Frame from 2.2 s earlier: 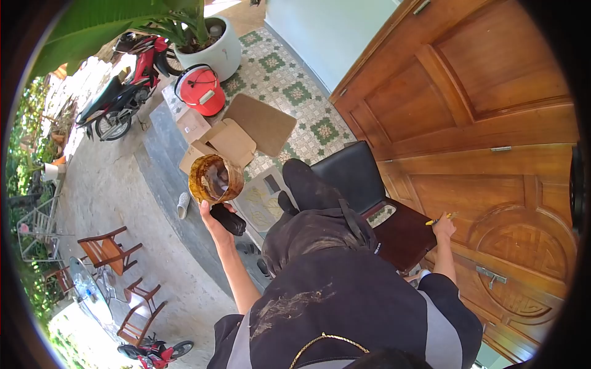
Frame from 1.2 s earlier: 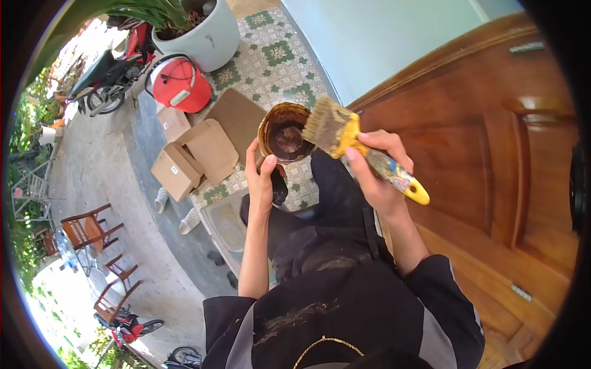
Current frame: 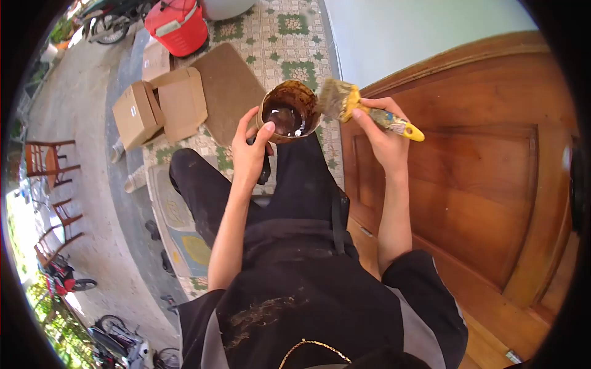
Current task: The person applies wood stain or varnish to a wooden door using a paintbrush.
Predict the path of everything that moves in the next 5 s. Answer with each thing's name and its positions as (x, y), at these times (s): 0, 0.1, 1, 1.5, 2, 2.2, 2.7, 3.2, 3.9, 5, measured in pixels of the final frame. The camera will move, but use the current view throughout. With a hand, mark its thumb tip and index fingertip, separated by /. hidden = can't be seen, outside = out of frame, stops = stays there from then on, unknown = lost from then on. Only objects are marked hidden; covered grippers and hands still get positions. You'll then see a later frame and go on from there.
yellow-handled paintbrush: (366, 110) (377, 106) (349, 118) (395, 112) (356, 125) (343, 127) (351, 117) (341, 130) (462, 142) (430, 148)
stained cup of varnish: (289, 112) (290, 110) (192, 117) (207, 120) (199, 122) (198, 129) (197, 132) (203, 118) (214, 106) (214, 102)
left hand: (272, 124)/(259, 109) (273, 122)/(260, 108) (164, 136)/(174, 132) (174, 134)/(186, 130) (175, 141)/(185, 136) (169, 147)/(175, 144) (167, 150)/(172, 148) (180, 134)/(188, 132) (191, 118)/(204, 120) (193, 115)/(203, 114)
right hand: (357, 111)/(362, 105) (369, 106)/(375, 99) (345, 119)/(349, 120) (392, 108)/(393, 107) (353, 124)/(353, 122) (340, 128)/(341, 127) (346, 117)/(349, 115) (338, 129)/(339, 128) (459, 134)/(460, 134) (427, 144)/(428, 145)

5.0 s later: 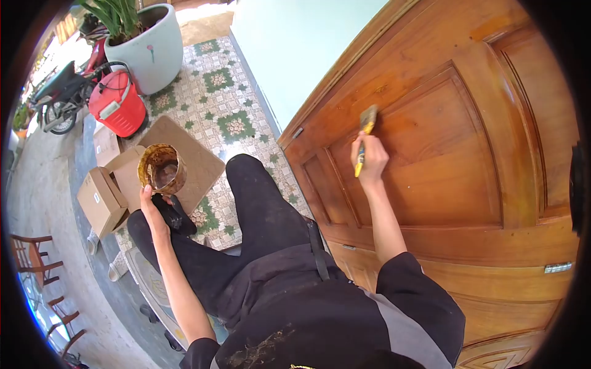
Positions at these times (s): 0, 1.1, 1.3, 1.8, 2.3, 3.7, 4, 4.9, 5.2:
yellow-handled paintbrush: (365, 138) (389, 84) (384, 97) (383, 59) (415, 81) (428, 73) (460, 57) (502, 26) (440, 19)
right hand: (360, 136)/(361, 137) (384, 83)/(387, 81) (380, 95)/(380, 97) (378, 58)/(381, 57) (410, 78)/(413, 81) (425, 70)/(428, 75) (454, 55)/(456, 59) (499, 18)/(498, 22) (431, 13)/(436, 13)

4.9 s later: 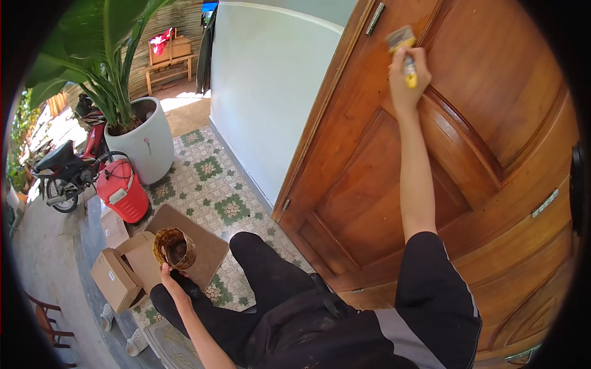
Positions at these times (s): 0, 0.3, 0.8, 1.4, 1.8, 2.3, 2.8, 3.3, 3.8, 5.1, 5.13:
yellow-handled paintbrush: (405, 54) (361, 77) (335, 131) (405, 40) (391, 37) (391, 39) (386, 44) (389, 39) (347, 10) (438, 15) (440, 16)
right hand: (401, 49)/(402, 54) (353, 75)/(358, 73) (332, 127)/(334, 123) (398, 35)/(402, 38) (387, 31)/(389, 36) (385, 32)/(389, 40) (382, 39)/(385, 41) (383, 34)/(388, 37) (346, 14)/(353, 10) (428, 9)/(430, 14) (430, 13)/(432, 18)

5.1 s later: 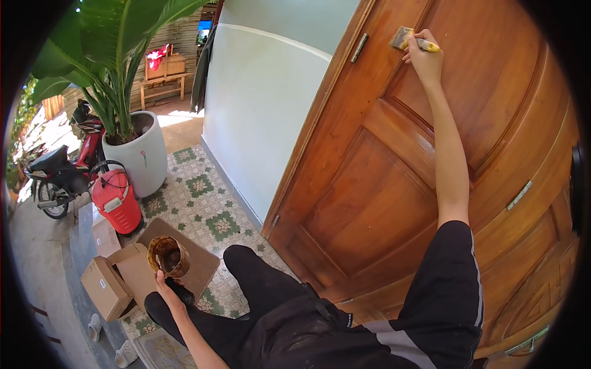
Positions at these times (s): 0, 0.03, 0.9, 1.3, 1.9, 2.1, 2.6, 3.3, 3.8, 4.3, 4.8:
yellow-handled paintbrush: (413, 42) (414, 43) (379, 148) (375, 132) (445, 210) (429, 189) (431, 195) (385, 186) (361, 199) (359, 192) (379, 178)
stained cup of varnish: (168, 256) (168, 257) (170, 256) (171, 257) (172, 257) (173, 257) (175, 255) (178, 254) (193, 255) (220, 255) (227, 262)
left hand: (158, 270)/(162, 267) (158, 270)/(162, 267) (159, 269)/(165, 268) (160, 269)/(166, 268) (161, 268)/(167, 268) (161, 269)/(167, 269) (161, 266)/(171, 267) (165, 265)/(173, 266) (178, 263)/(184, 266) (204, 257)/(208, 260) (214, 264)/(213, 259)
right hand: (404, 37)/(406, 42) (405, 41)/(407, 45) (377, 147)/(379, 149) (373, 130)/(374, 132) (448, 207)/(448, 210) (432, 182)/(432, 185) (435, 187)/(435, 190) (383, 182)/(386, 182) (358, 197)/(361, 199) (356, 189)/(358, 189) (375, 174)/(376, 174)

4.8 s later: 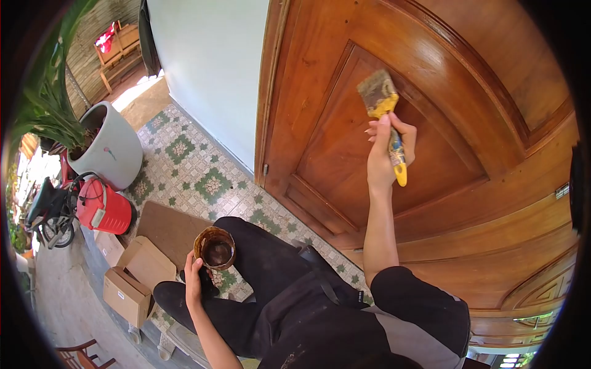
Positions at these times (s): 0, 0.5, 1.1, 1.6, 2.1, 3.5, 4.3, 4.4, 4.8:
yellow-handled paintbrush: (388, 125) (397, 157) (393, 165) (335, 171) (314, 192) (263, 217) (326, 209) (312, 197) (320, 208)
stained cup of varnish: (214, 248) (216, 248) (216, 249) (216, 250) (217, 249) (217, 238) stops
left hand: (199, 258)/(200, 248) (204, 260)/(202, 246) (205, 260)/(204, 245) (206, 262)/(204, 247) (206, 263)/(202, 248) (207, 246)/(208, 242) (207, 244)/(207, 235) (205, 243)/(206, 234) (203, 247)/(197, 237)
right hand: (380, 118)/(383, 118) (392, 158)/(397, 157) (387, 162)/(390, 165) (332, 169)/(335, 172) (312, 194)/(314, 192) (256, 220)/(258, 218) (324, 211)/(326, 210) (310, 200)/(312, 198) (319, 211)/(320, 209)

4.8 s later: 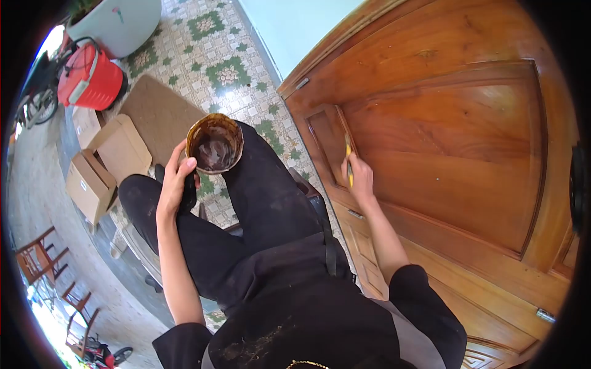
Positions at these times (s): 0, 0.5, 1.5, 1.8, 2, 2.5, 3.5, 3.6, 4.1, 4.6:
yellow-handled paintbrush: (349, 160) (339, 157) (327, 128) (342, 131) (329, 132) (330, 168) (303, 135) (304, 133) (315, 133) (318, 139)
left hand: (195, 159)/(191, 139) (198, 158)/(194, 141) (200, 159)/(195, 141) (201, 160)/(196, 142) (201, 161)/(197, 142) (202, 161)/(196, 142) (197, 160)/(197, 148) (196, 159)/(197, 147) (197, 156)/(201, 154) (198, 156)/(202, 150)
right hand: (346, 162)/(349, 160) (337, 160)/(338, 152) (324, 128)/(327, 124) (335, 133)/(337, 133) (325, 134)/(328, 135) (326, 168)/(329, 169) (305, 139)/(302, 132) (307, 139)/(303, 130) (316, 139)/(314, 126) (319, 150)/(318, 137)

